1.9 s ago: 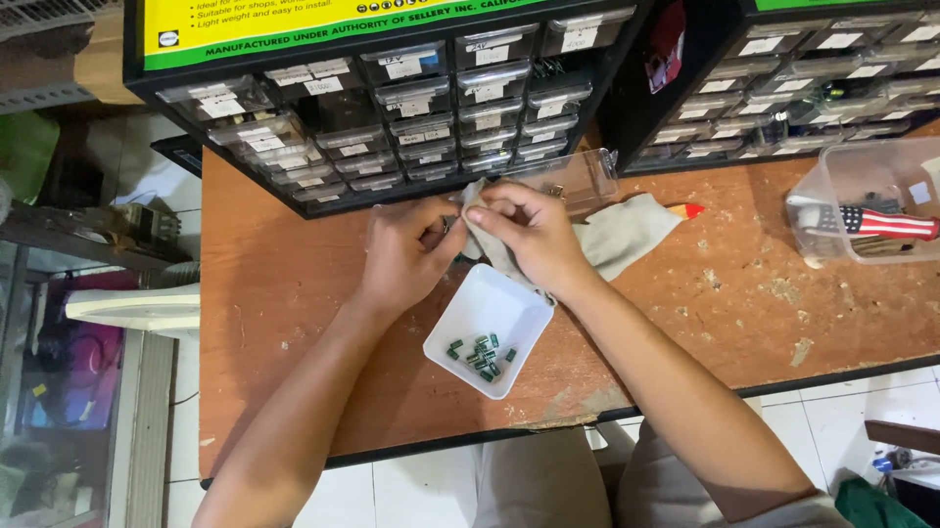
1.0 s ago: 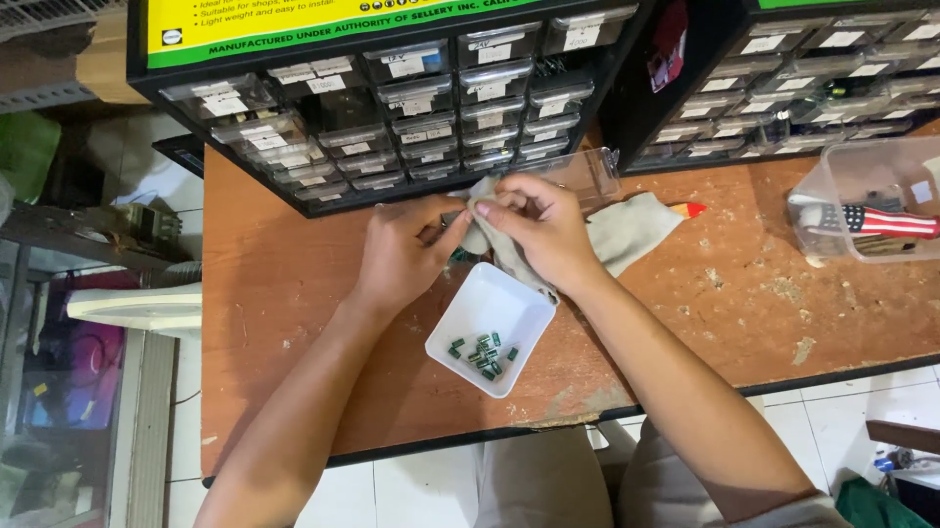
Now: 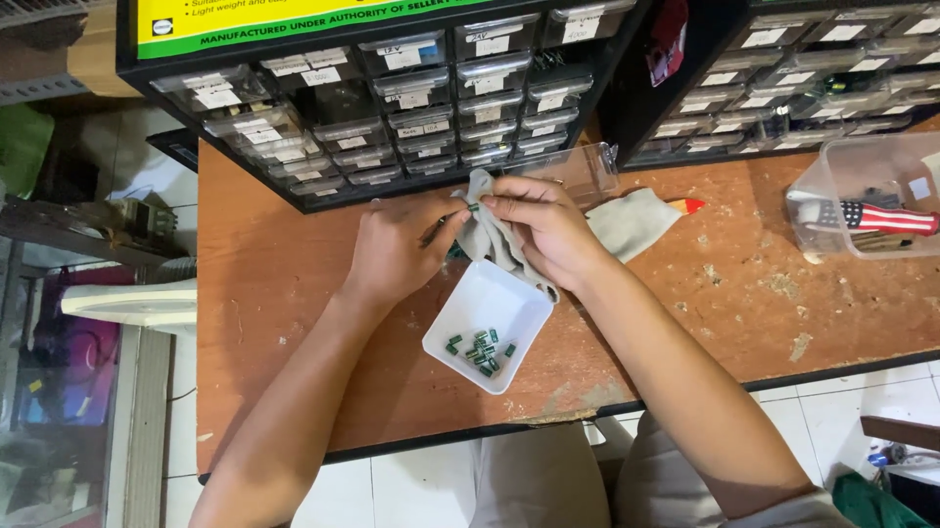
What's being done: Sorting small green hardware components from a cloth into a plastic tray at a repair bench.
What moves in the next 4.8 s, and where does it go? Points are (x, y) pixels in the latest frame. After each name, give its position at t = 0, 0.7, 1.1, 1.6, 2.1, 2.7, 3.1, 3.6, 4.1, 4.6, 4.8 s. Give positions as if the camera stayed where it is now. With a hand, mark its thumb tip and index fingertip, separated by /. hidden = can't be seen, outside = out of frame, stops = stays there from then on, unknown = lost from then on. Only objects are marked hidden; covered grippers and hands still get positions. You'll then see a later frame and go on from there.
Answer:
grey cloth: (502, 245) (504, 252) (505, 251) (506, 244) (502, 243) (501, 238) (506, 233) (532, 220) (532, 219) (532, 221) (517, 238)
left hand: (463, 208)/(468, 204) (457, 219)/(459, 214) (463, 217)/(471, 203) (466, 212)/(468, 200) (466, 213)/(465, 196) (466, 207)/(460, 213) (456, 207)/(446, 197) (423, 211)/(424, 197) (444, 241)/(449, 227) (435, 228)/(453, 206) (416, 183)/(460, 176)
right hand: (476, 204)/(480, 200) (471, 221)/(474, 213) (477, 214)/(487, 216) (487, 207)/(492, 206) (486, 202)/(488, 201) (500, 198)/(493, 180) (490, 195)/(487, 171) (515, 166)/(521, 160) (528, 152)/(533, 152) (531, 154)/(534, 151) (490, 196)/(496, 185)

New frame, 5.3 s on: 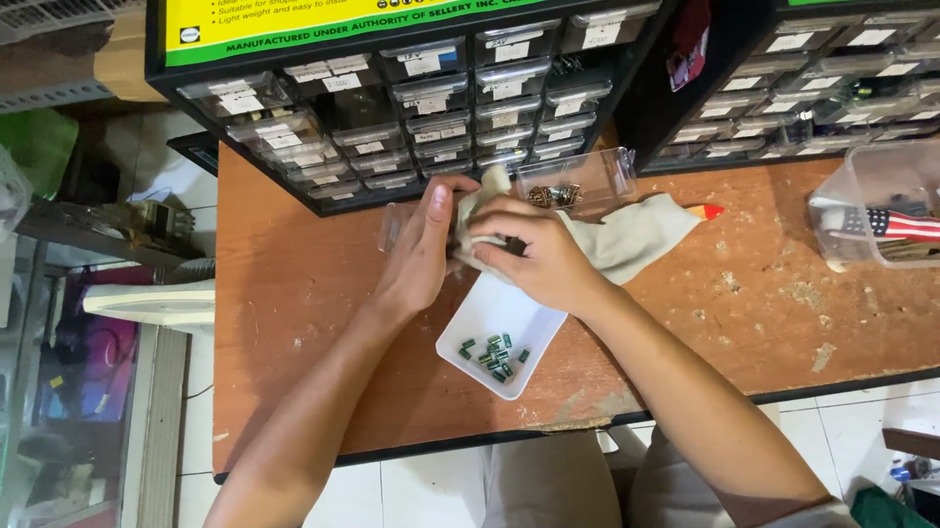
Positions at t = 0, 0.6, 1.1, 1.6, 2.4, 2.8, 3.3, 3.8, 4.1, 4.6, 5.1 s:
grey cloth: (605, 242) (618, 243) (614, 243) (521, 252) stops
small green capacitor: hidden (478, 191) (454, 178) (468, 194) (489, 219) stops
left hand: (443, 184)/(482, 190) (476, 203)/(480, 192) (454, 189)/(467, 190) (481, 224)/(479, 218) (480, 224)/(482, 223) (487, 224)/(483, 219) (486, 230)/(486, 228) (483, 228)/(484, 226) (490, 237)/(485, 229) (482, 227)/(487, 218) (482, 225)/(485, 217)
right hand: (467, 245)/(455, 236) (484, 207)/(494, 209) (479, 220)/(484, 222) (485, 211)/(494, 204) (495, 215)/(497, 213) (499, 208)/(496, 209) (499, 213)/(492, 207) (500, 218)/(495, 209) (499, 213)/(498, 212) (505, 224)/(493, 207) (509, 218)/(494, 202)

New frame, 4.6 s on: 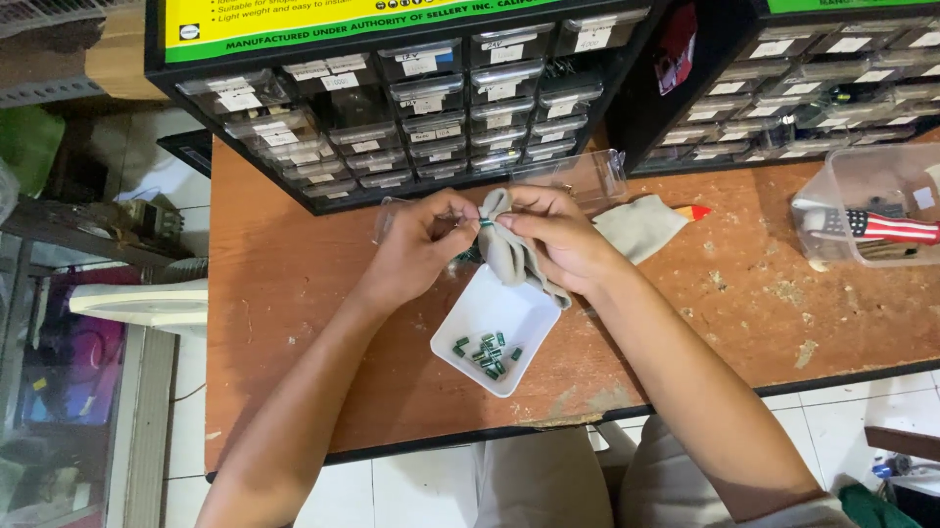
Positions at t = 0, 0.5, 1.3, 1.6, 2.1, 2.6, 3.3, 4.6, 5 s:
small green capacitor: (486, 221) (486, 221) hidden hidden hidden hidden hidden (478, 202) hidden
left hand: (476, 226)/(480, 217) (476, 225)/(479, 217) (474, 215)/(473, 210) (466, 210)/(467, 208) (473, 209)/(482, 194) (472, 211)/(478, 197) (474, 206)/(472, 199) (474, 206)/(478, 200) (477, 207)/(481, 201)
right hand: (498, 223)/(487, 207) (503, 218)/(488, 202) (486, 226)/(497, 221) (483, 226)/(498, 224) (484, 216)/(495, 220) (483, 211)/(487, 194) (480, 203)/(488, 191) (501, 199)/(503, 189) (483, 213)/(485, 201)

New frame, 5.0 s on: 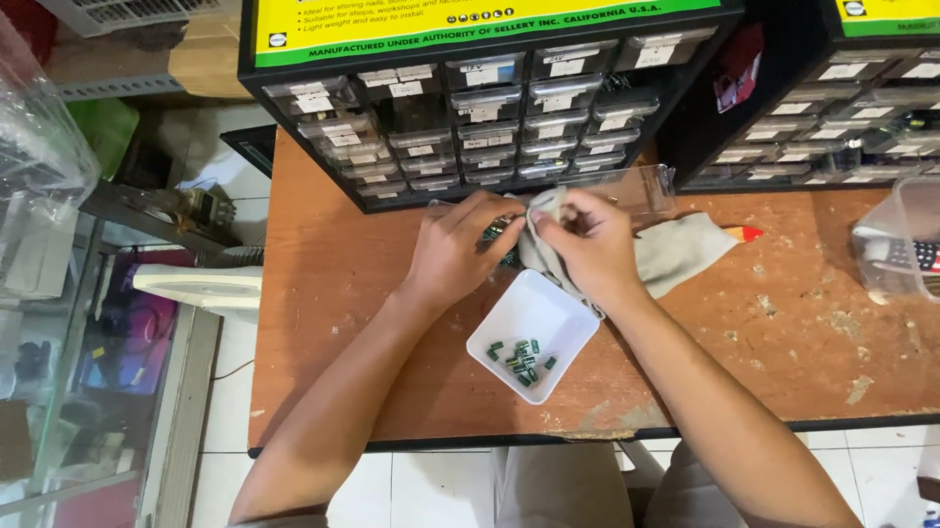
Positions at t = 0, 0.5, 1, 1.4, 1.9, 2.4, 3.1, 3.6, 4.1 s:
grey cloth: (546, 255) (546, 255) (546, 255) (549, 253) (550, 253) (551, 245) (560, 241) (612, 255) (622, 260)
left hand: (521, 216)/(526, 210) (521, 214)/(523, 207) (519, 212)/(523, 205) (520, 216)/(523, 208) (523, 214)/(522, 196) (508, 203)/(509, 186) (462, 205)/(492, 190) (419, 188)/(458, 195) (444, 186)/(474, 194)
right hand: (527, 222)/(530, 210) (532, 220)/(533, 210) (528, 219)/(530, 217) (537, 213)/(539, 209) (533, 215)/(535, 212) (534, 216)/(534, 207) (551, 195)/(555, 188) (479, 260)/(481, 235) (493, 241)/(487, 219)

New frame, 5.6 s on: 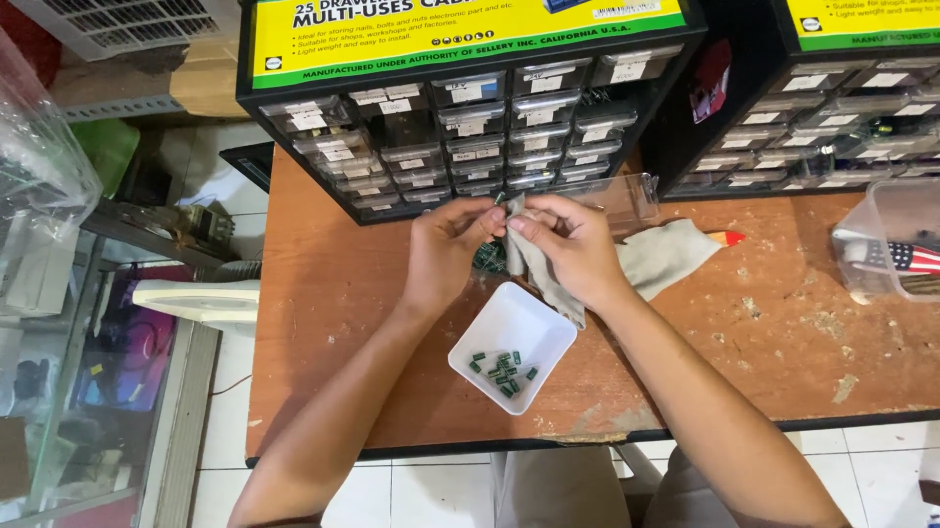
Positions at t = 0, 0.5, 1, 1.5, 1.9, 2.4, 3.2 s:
right hand: (512, 220)/(519, 203) (507, 220)/(517, 201) (509, 215)/(513, 202) (512, 212)/(513, 207) (520, 207)/(527, 197) (519, 213)/(528, 220) (519, 229)/(519, 208)

